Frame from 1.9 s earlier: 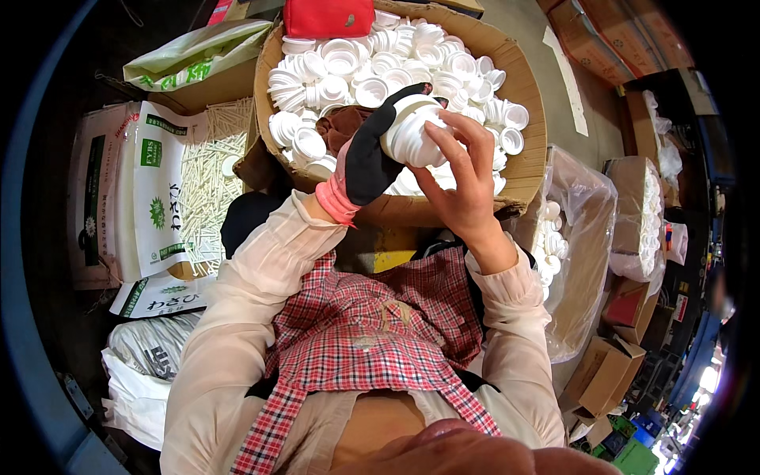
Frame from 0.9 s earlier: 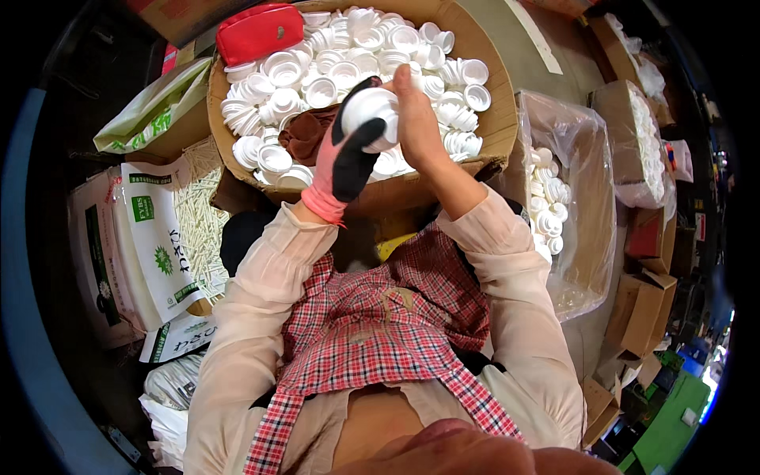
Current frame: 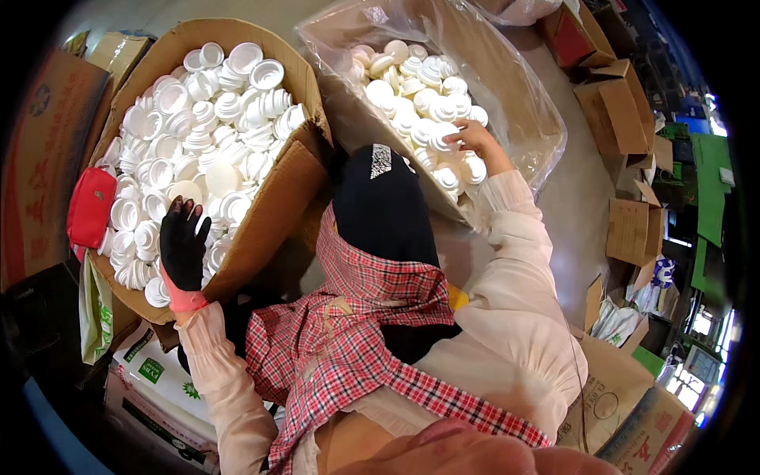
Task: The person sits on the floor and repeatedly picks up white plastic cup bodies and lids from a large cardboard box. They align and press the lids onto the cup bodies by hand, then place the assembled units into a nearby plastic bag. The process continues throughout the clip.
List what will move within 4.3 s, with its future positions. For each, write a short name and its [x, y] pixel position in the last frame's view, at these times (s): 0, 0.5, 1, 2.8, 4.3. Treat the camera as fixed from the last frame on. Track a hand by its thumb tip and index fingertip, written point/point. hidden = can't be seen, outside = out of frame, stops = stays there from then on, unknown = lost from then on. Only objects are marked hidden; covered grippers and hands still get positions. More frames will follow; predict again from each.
cream round plastic lid: [184, 195] [184, 195] hidden [146, 235] [146, 247]
white stepped plastic cup body: hidden hidden hidden [166, 198] [144, 256]
left hand: [195, 238]/[186, 204] [192, 239]/[182, 211] [151, 236]/[146, 215] [119, 255]/[127, 217] [155, 262]/[134, 226]
right hand: [443, 139]/[452, 125] [443, 149]/[453, 124] [236, 160]/[229, 141] [180, 193]/[147, 171] [171, 257]/[125, 253]

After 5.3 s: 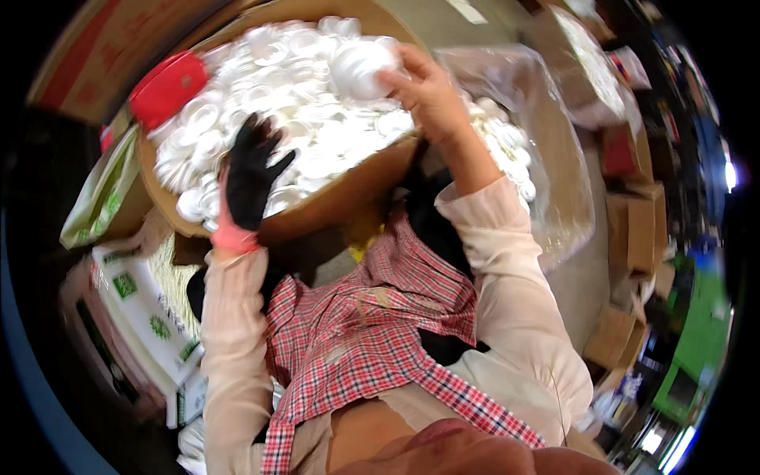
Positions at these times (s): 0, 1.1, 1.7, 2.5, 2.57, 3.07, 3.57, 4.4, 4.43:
cream round plastic lid: hidden hidden hidden [178, 165] [188, 157] [220, 132] [239, 144] [251, 153] [257, 153]
white stepped plastic cup body: hidden hidden hidden [238, 122] [244, 120] [301, 104] [256, 148] [264, 152] [271, 152]
left hand: [268, 152]/[267, 123] [213, 141]/[214, 125] [198, 158]/[212, 138] [143, 176]/[173, 125] [142, 170]/[181, 117] [255, 143]/[231, 110] [212, 146]/[237, 105] [275, 162]/[255, 110] [281, 163]/[261, 111]
right hand: [385, 79]/[383, 62] [298, 121]/[302, 116] [246, 121]/[249, 114] [246, 106]/[247, 98] [258, 106]/[254, 95] [331, 99]/[311, 67] [281, 171]/[252, 131] [270, 136]/[264, 113] [274, 115]/[266, 117]

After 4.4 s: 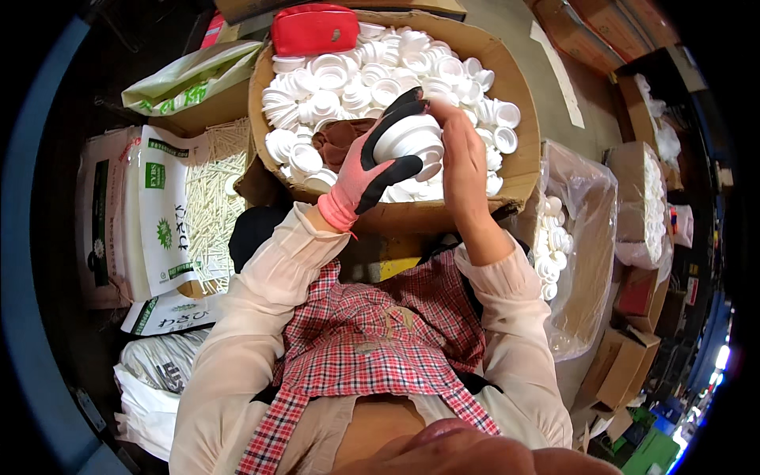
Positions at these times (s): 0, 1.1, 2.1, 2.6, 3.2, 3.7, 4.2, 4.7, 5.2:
white stepped plastic cup body: [414, 147] [530, 225] hidden hidden hidden hidden hidden hidden hidden
left hand: [420, 162]/[421, 108] [405, 152]/[410, 137] [392, 170]/[403, 157] [392, 185]/[405, 168] [389, 191]/[402, 167] [399, 190]/[405, 173] [405, 186]/[400, 168] stops
right hand: [440, 121]/[424, 117] [532, 221]/[531, 233] [521, 260]/[534, 251] [532, 254]/[546, 249] [539, 211]/[551, 206] [548, 220]/[564, 217] [535, 222]/[553, 217] [519, 266]/[537, 258] [530, 292]/[541, 284]

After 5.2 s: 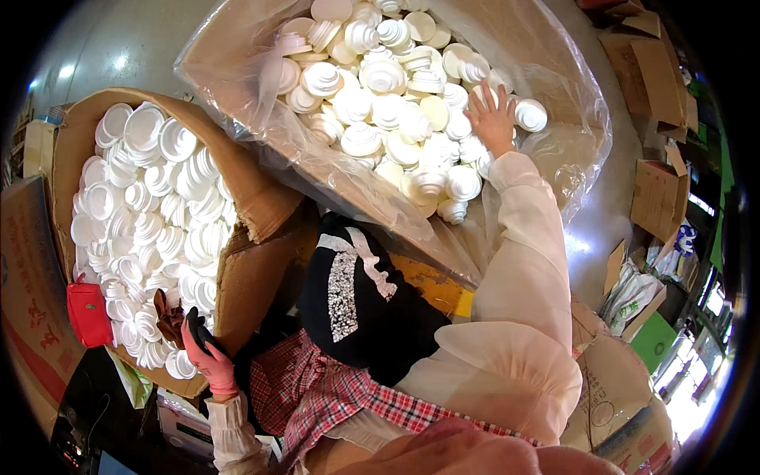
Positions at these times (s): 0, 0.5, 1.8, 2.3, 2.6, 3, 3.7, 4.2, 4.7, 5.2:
white stepped plastic cup with cream lid: hidden hidden hidden hidden hidden hidden hidden hidden [442, 115] [343, 166]
left hand: [202, 332]/[191, 311] [204, 332]/[194, 310] [203, 328]/[194, 307] [204, 328]/[196, 307] [203, 329]/[195, 309] [204, 329]/[196, 308] [202, 328]/[194, 307] [205, 328]/[196, 306] [203, 328]/[195, 306] [208, 328]/[178, 297]
right hand: [469, 112]/[470, 90] [411, 142]/[417, 105] [418, 207]/[404, 192] [285, 77]/[293, 45] [340, 79]/[341, 47] [372, 65]/[378, 36] [469, 101]/[489, 81] [403, 147]/[411, 114] [440, 129]/[445, 91] [361, 200]/[338, 89]

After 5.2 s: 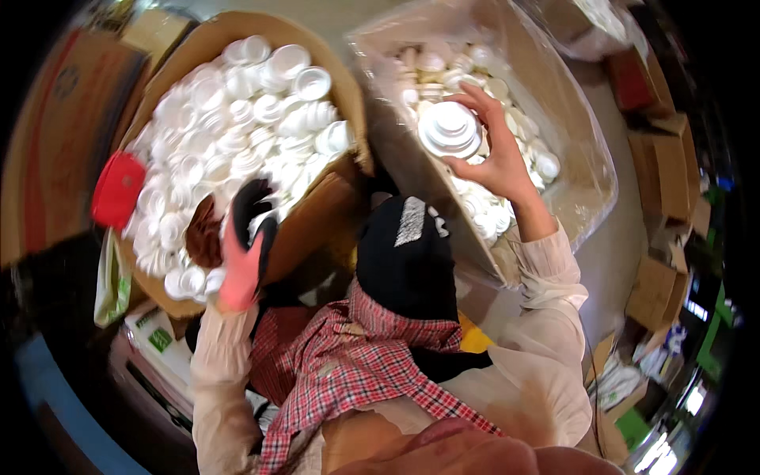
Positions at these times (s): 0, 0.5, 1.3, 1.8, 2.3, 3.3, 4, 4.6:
white stepped plastic cup with cream lid: [449, 129] [161, 246] [169, 259] [176, 269] [493, 157] hidden hidden hidden
brown cloth: [204, 233] [204, 233] [196, 273] [233, 256] stops
cream round plastic lid: hidden hidden hidden hidden hidden [190, 302] [180, 299] [234, 235]
cream round plastic lid: hidden hidden hidden hidden hidden [200, 302] [182, 307] [204, 227]
left hand: [271, 220]/[259, 183] [177, 255]/[147, 240] [170, 281]/[175, 257] [171, 279]/[154, 254] [169, 253]/[173, 227] [190, 328]/[186, 326] [183, 309]/[176, 308] [173, 293]/[171, 296]
right hand: [449, 157]/[464, 87] [223, 219]/[219, 207] [196, 263]/[187, 255] [198, 232]/[200, 214] [497, 154]/[509, 150] [237, 228]/[222, 210] [237, 228]/[234, 221] [255, 226]/[244, 203]

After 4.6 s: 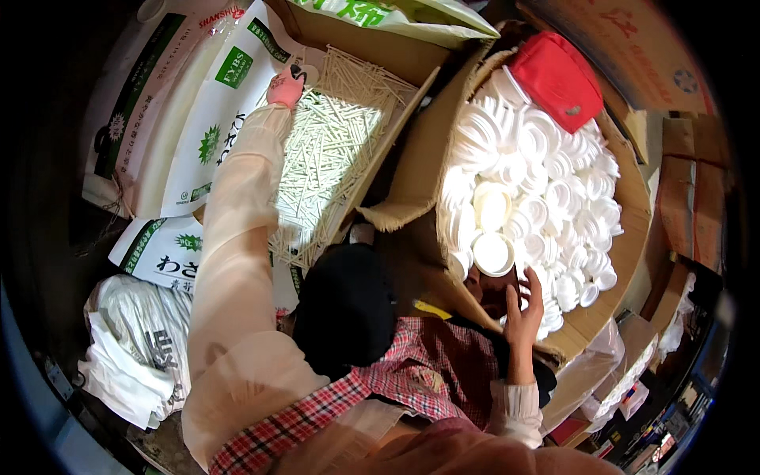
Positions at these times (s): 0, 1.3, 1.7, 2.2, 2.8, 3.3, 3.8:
brown cloth: [496, 291] [496, 291] [518, 297] [583, 336] [582, 334] [567, 354] [578, 345]
cream round plastic lid: hidden [213, 30] [507, 178] [580, 280] [565, 299] [559, 301] [553, 303]
cream round plastic lid: hidden outside [543, 203] hidden hidden hidden hidden
left hand: [306, 75]/[297, 70] [203, 29]/[201, 18] [523, 166]/[518, 155] [586, 281]/[599, 270] [566, 305]/[588, 282] [551, 312]/[570, 296] [566, 298]/[579, 291]
right hand: [511, 289]/[528, 269] [507, 294]/[519, 280] [529, 287]/[537, 280] [565, 311]/[585, 308] [578, 308]/[594, 297] [551, 333]/[559, 328] [566, 327]/[579, 317]

